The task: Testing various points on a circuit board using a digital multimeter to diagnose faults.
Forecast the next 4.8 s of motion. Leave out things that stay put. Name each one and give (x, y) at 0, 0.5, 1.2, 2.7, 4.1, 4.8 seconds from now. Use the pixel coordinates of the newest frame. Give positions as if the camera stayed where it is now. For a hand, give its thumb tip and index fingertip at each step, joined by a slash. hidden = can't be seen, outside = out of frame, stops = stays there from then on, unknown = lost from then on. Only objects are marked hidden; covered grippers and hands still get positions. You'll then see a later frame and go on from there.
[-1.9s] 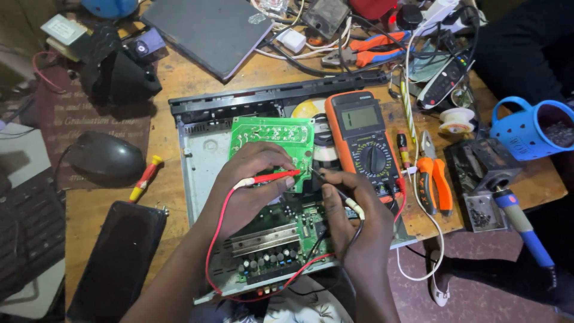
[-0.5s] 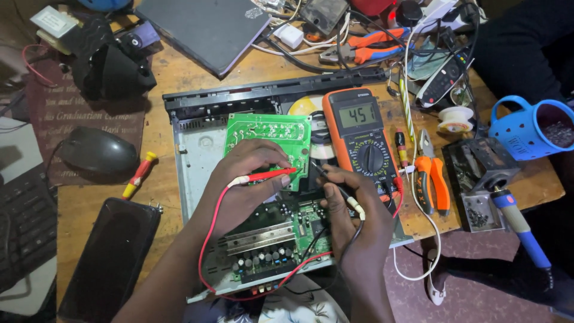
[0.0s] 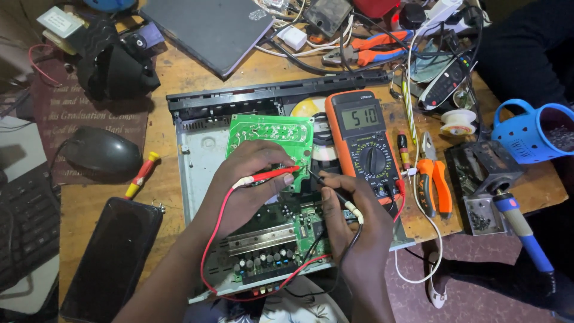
black multimeter probe: (332, 190) (332, 190) (333, 189) (332, 191) (334, 188) (331, 211)
right hand: (328, 190)/(324, 185) (329, 190)/(324, 185) (329, 189)/(325, 185) (329, 190)/(323, 186) (330, 189)/(326, 183) (329, 207)/(323, 202)

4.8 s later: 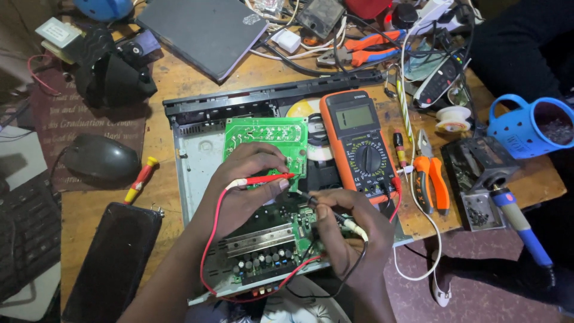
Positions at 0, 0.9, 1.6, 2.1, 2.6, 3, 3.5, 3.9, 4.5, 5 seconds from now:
green circuit board: (265, 148) (264, 155) (264, 155) (264, 155) (264, 155) (270, 157) (273, 174) (264, 154) (278, 176) (271, 177)
red multimeter probe: (265, 179) (301, 247) hidden hidden hidden hidden hidden hidden hidden hidden
black multimeter probe: (326, 209) (325, 246) (429, 207) hidden hidden hidden (403, 220) stops
black screwdriver with red cap and yellow collar: (400, 149) (400, 149) (400, 149) (400, 149) (400, 149) (422, 187) (350, 185) (320, 229) (351, 211) (333, 217)
left hand: (287, 184)/(287, 173) (295, 262)/(295, 226) (273, 236)/(280, 222) (264, 228)/(273, 218) (258, 191)/(258, 180) (314, 190)/(304, 126) (255, 183)/(229, 149) (228, 156)/(220, 112) (248, 190)/(245, 157) (246, 199)/(241, 154)
right hand: (323, 205)/(317, 201) (320, 234)/(307, 236) (432, 218)/(413, 186) (423, 173)/(409, 157) (396, 160)/(400, 153) (398, 199)/(407, 185) (334, 186)/(332, 173) (292, 215)/(282, 211) (327, 196)/(323, 183) (308, 208)/(308, 199)

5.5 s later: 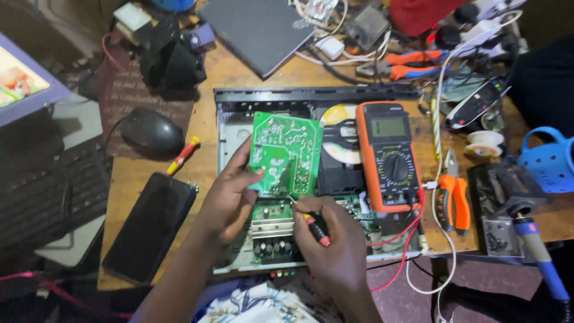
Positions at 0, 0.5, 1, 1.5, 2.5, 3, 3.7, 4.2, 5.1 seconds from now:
black screwdriver with red cap and yellow collar: (314, 228) (303, 229) (297, 227) stops
right hand: (298, 217)/(296, 210) (287, 220)/(288, 208) (281, 221)/(281, 209) (284, 218)/(282, 210) (283, 216)/(281, 206) (282, 215)/(280, 207) (286, 216)/(285, 205) (285, 217)/(284, 206) (281, 220)/(281, 211)

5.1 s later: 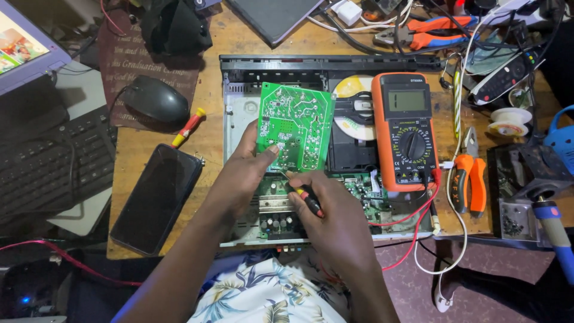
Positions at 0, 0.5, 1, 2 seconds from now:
black screwdriver with red cap and yellow collar: (309, 201) (311, 201) (310, 199) (328, 206)
left hand: (277, 146)/(265, 115) (278, 145)/(264, 115) (278, 145)/(263, 114) (280, 143)/(277, 119)
right hand: (291, 195)/(291, 186) (294, 195)/(293, 184) (291, 193)/(292, 182) (305, 192)/(305, 187)

